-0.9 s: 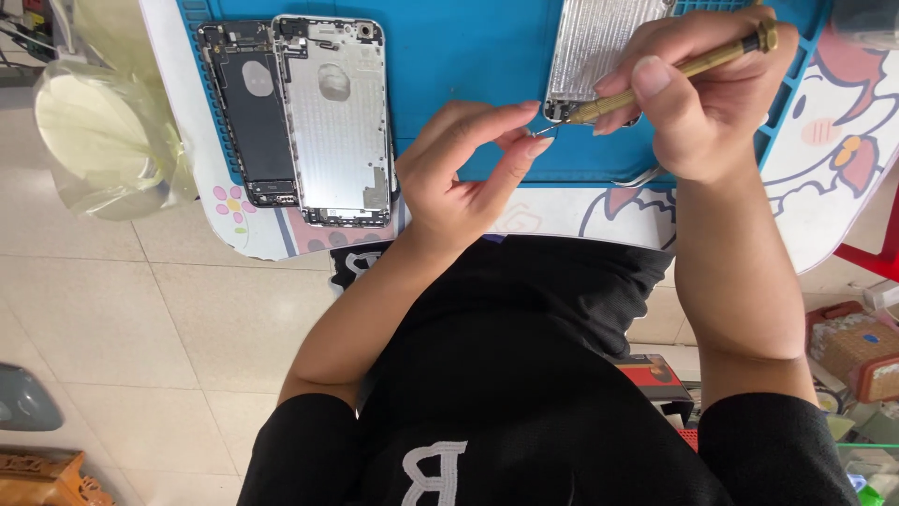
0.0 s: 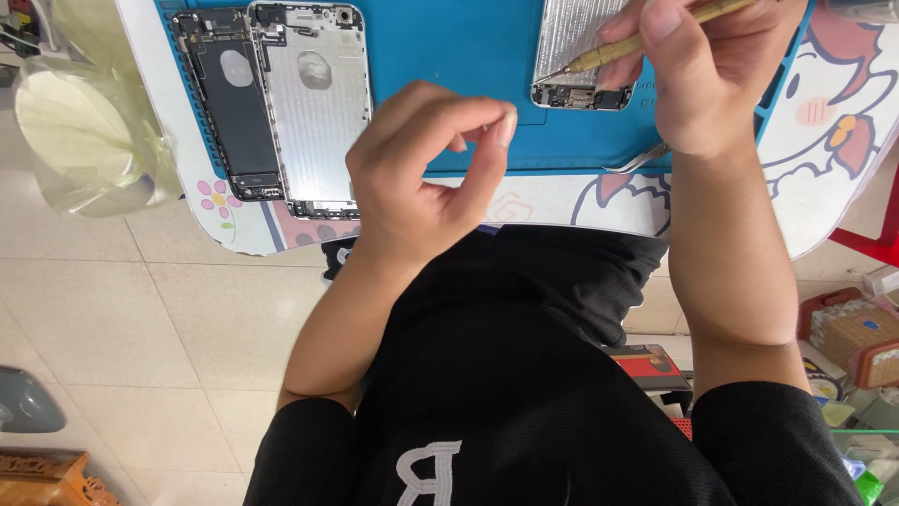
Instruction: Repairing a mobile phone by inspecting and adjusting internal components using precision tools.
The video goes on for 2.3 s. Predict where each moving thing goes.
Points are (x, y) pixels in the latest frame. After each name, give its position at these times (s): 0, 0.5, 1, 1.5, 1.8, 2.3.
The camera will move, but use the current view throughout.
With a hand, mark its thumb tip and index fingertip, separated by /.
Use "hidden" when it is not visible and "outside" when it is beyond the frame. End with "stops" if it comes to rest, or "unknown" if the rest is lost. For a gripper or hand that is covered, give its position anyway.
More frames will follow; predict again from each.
brass precision screwdriver: (652, 38) (609, 21) (625, 24) (644, 28) (659, 57) (652, 59)
left hand: (502, 115)/(494, 108) (427, 64)/(423, 70) (534, 137)/(531, 127) (532, 118)/(514, 116) stops
right hand: (667, 15)/(634, 35) outside/(601, 18) outside/(621, 14) (682, 0)/(646, 14) (688, 30)/(632, 55) (661, 37)/(622, 65)

